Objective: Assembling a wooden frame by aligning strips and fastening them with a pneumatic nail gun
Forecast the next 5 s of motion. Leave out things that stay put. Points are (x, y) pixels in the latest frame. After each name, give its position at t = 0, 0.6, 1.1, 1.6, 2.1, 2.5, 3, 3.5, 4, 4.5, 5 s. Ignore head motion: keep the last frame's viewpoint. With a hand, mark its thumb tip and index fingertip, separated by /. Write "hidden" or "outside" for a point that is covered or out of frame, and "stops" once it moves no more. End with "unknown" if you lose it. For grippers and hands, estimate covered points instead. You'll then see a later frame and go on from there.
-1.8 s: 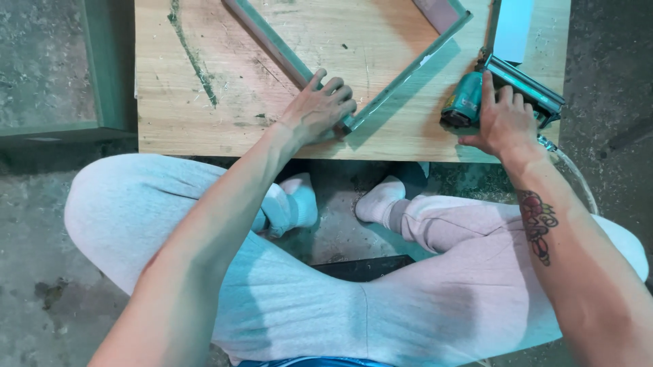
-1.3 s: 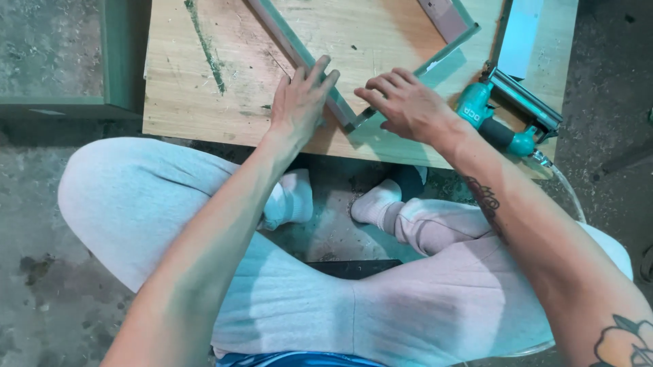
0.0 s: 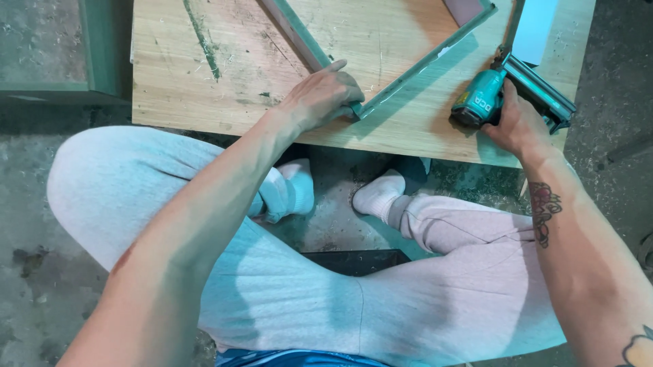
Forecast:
teal pneumatic nail gun: (494, 92) (493, 92) (492, 93) (490, 94) (453, 101) (453, 101) (453, 101) (453, 101) (453, 101) (453, 101) (480, 93)
left hand: (348, 111)/(360, 103) (345, 112)/(364, 89) (343, 109)/(356, 90) (342, 106)/(357, 90) (343, 105)/(355, 91) (344, 101)/(355, 93) (343, 105)/(356, 91) (349, 107)/(356, 91) (344, 103)/(356, 91) (341, 95)/(354, 90) (344, 97)/(356, 89)
right hand: (488, 130)/(507, 80) (489, 130)/(508, 82) (488, 127)/(506, 83) (501, 113)/(525, 91) (373, 118)/(367, 97) (373, 116)/(367, 98) (373, 117)/(365, 100) (372, 118)/(365, 101) (372, 118)/(365, 100) (458, 112)/(472, 93) (493, 131)/(511, 89)

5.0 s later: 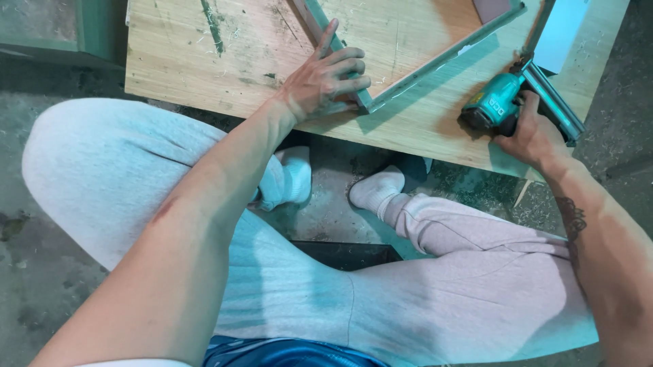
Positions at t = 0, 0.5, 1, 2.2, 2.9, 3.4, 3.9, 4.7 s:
teal pneumatic nail gun: (512, 98) (463, 132) (428, 142) (415, 127) (413, 123) (409, 120) stops
grey wooden frame: (423, 71) (424, 73) (422, 74) (420, 78) (417, 79) stops
left hand: (354, 86)/(369, 79) (354, 88)/(368, 80) (354, 88)/(366, 82) (355, 98)/(369, 84) stops
right hand: (500, 137)/(524, 96) (479, 156)/(462, 127) (438, 158)/(424, 143) (428, 146)/(415, 132) (430, 145)/(412, 130) stops

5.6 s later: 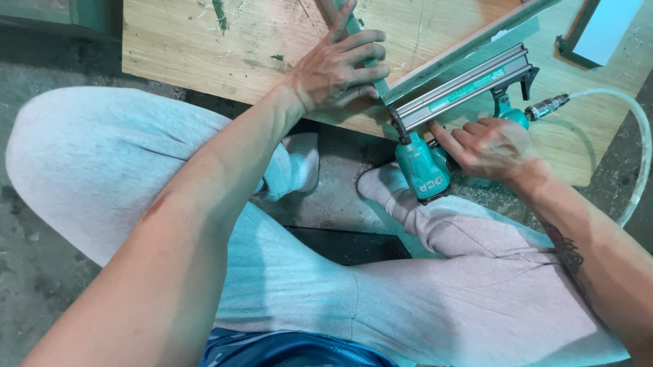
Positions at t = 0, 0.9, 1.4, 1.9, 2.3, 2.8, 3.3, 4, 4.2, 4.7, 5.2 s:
teal pneumatic nail gun: (443, 131) (444, 133) (446, 133) (447, 133) (445, 134) (445, 132) (444, 131) (488, 112) (474, 122) (499, 154) (499, 154)
grey wooden frame: (443, 60) (444, 61) (444, 62) (445, 62) (443, 63) (443, 64) (443, 59) (439, 48) (437, 49) (464, 35) (438, 54)
left hand: (375, 81)/(385, 69) (380, 83)/(387, 66) (379, 85)/(387, 67) (378, 86)/(387, 68) (374, 85)/(386, 68) (368, 87)/(387, 69) (364, 84)/(386, 67) (359, 50)/(371, 56) (360, 65)/(371, 66) (375, 65)/(374, 68) (376, 62)/(382, 58)
right hand: (448, 135)/(435, 119) (450, 135)/(436, 120) (449, 134)/(436, 120) (447, 135)/(438, 120) (449, 135)/(434, 118) (452, 132)/(436, 117) (453, 131)/(437, 117) (494, 144)/(502, 88) (508, 118)/(514, 66) (380, 100)/(393, 65) (406, 108)/(444, 56)

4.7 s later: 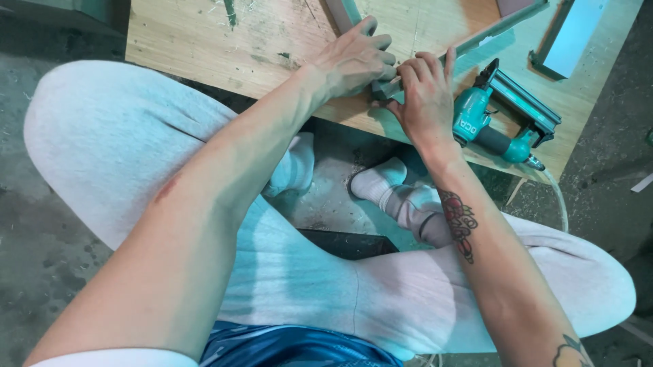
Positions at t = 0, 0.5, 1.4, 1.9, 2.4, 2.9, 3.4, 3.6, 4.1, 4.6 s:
teal pneumatic nail gun: (494, 122) (494, 122) (484, 113) (438, 140) (424, 131) (422, 131) (423, 128) (424, 126) (427, 125) (432, 125)
grey wooden frame: (459, 48) (436, 64) (443, 63) (442, 63) (444, 64) (445, 61) (443, 68) (442, 67) (442, 69) (446, 72)
left hand: (381, 69)/(379, 72) (381, 67)/(387, 64) (358, 53)/(397, 34) (366, 49)/(377, 44) (368, 55)/(380, 48) (370, 80)/(382, 50) (366, 86)/(381, 52) (368, 86)/(381, 52) (368, 88)/(383, 54) (367, 92)/(382, 59)
right hand: (383, 101)/(398, 69) (408, 106)/(445, 61) (479, 146)/(494, 106) (447, 154)/(432, 132) (433, 148)/(424, 128) (432, 154)/(418, 126) (430, 141)/(412, 122) (430, 145)/(415, 121) (437, 136)/(419, 119) (443, 134)/(423, 119)

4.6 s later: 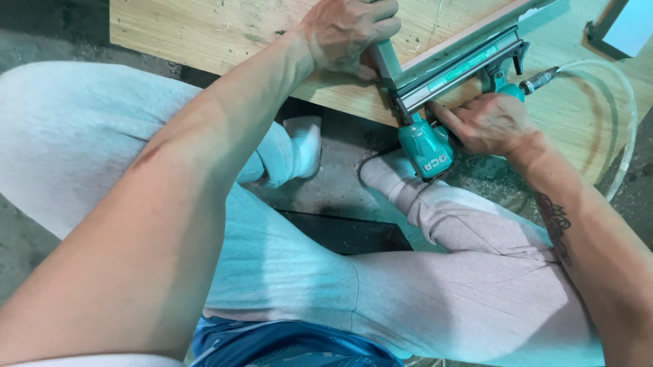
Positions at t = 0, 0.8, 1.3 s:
right hand: (458, 115)/(435, 98) (451, 117)/(433, 100) (453, 118)/(454, 117)

